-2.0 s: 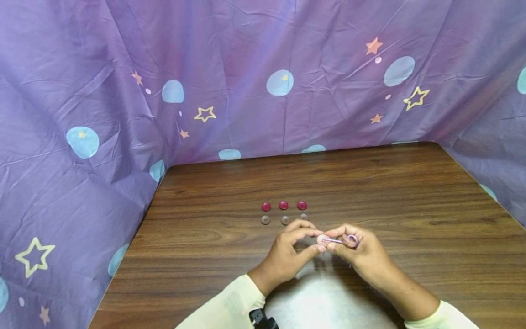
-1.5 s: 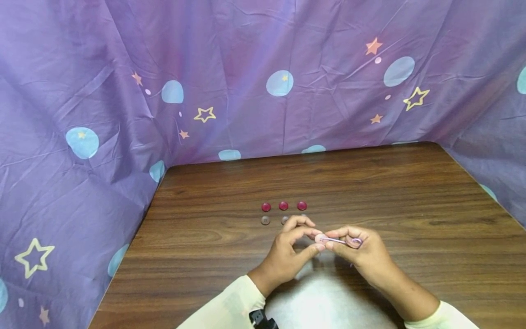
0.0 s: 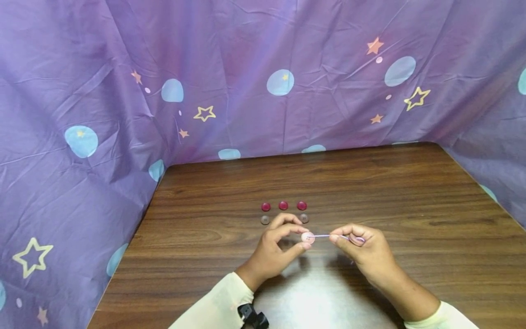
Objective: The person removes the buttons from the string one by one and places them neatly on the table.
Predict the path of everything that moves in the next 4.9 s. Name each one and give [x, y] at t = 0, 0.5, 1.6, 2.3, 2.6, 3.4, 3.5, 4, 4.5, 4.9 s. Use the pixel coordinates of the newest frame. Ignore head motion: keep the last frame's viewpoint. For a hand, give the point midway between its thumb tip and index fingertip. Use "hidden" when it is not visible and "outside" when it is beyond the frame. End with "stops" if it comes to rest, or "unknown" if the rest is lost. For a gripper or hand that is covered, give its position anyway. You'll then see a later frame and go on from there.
light pink button: [307, 238] [296, 235] [280, 228] [267, 226] [266, 226] [263, 227] [263, 226] [264, 228] [264, 231] [265, 232]
purple string: [337, 237] [330, 235] [345, 227] [360, 218] [364, 222] [357, 222] [358, 222] [359, 224] [356, 225] [351, 227]
left hand: [315, 237] [304, 234] [288, 228] [275, 226] [275, 226] [271, 226] [272, 227] [273, 228] stops
right hand: [336, 235] [337, 234] [346, 226] [359, 211] [355, 211] [352, 214] [353, 213] [351, 215] [349, 218] [346, 221]

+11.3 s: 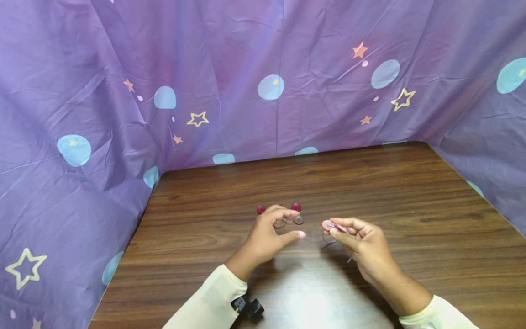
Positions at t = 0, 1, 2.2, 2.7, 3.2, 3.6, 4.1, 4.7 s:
light pink button: [329, 226] [329, 224] [324, 227] [322, 224] [322, 224] [322, 225] [321, 224] [316, 223]
left hand: [309, 223] [333, 222] [331, 227] [329, 225] [329, 224] [329, 225] [328, 225] [324, 223]

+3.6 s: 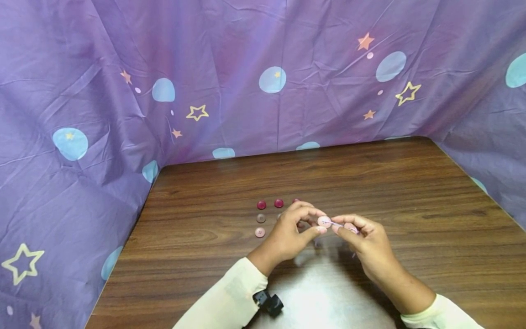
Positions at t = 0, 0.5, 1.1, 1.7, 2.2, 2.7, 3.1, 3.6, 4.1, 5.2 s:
light pink button: [324, 222] [323, 221] [318, 220] [305, 221] [297, 219] [289, 218] [284, 220] [279, 223] [279, 226] [279, 230]
purple string: [337, 224] [336, 223] [335, 220] [332, 221] [331, 220] [331, 220] [339, 218] stops
left hand: [331, 222] [330, 222] [326, 220] [314, 221] [305, 218] [297, 218] [292, 220] [287, 223] [287, 226] [288, 229]
right hand: [337, 223] [338, 224] [342, 220] [342, 222] [342, 222] [343, 221] [348, 219] stops

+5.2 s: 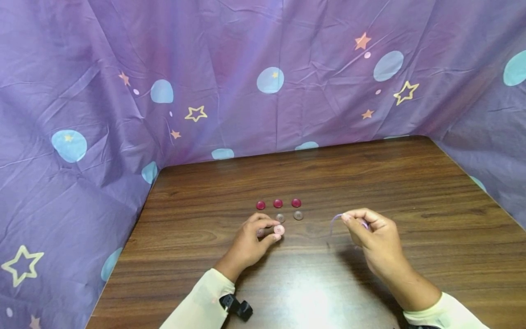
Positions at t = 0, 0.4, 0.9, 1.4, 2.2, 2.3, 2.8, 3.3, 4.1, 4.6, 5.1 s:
purple string: [342, 216] [342, 216] [340, 216] [339, 216] [339, 217] [339, 217] [339, 217] [341, 216] [339, 217] [343, 219] [346, 227]
right hand: [348, 217] [349, 217] [347, 218] [347, 219] [346, 219] [347, 219] [347, 219] [348, 218] [338, 216] stops

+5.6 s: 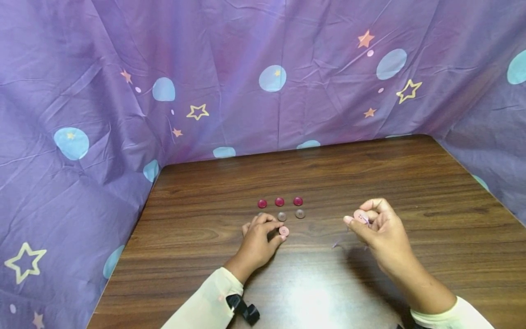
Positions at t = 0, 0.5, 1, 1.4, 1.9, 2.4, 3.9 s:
light pink button: [361, 217] [357, 219] [349, 220] [347, 218] [347, 217] [349, 215] [329, 229]
purple string: [356, 224] [354, 225] [351, 224] [354, 220] [353, 219] [353, 217] [339, 232]
left hand: [292, 228] [292, 228] [292, 228] [292, 228] [293, 226] [293, 223] [302, 229]
right hand: [357, 214] [353, 217] [346, 220] [346, 216] [346, 213] [347, 210] [335, 227]

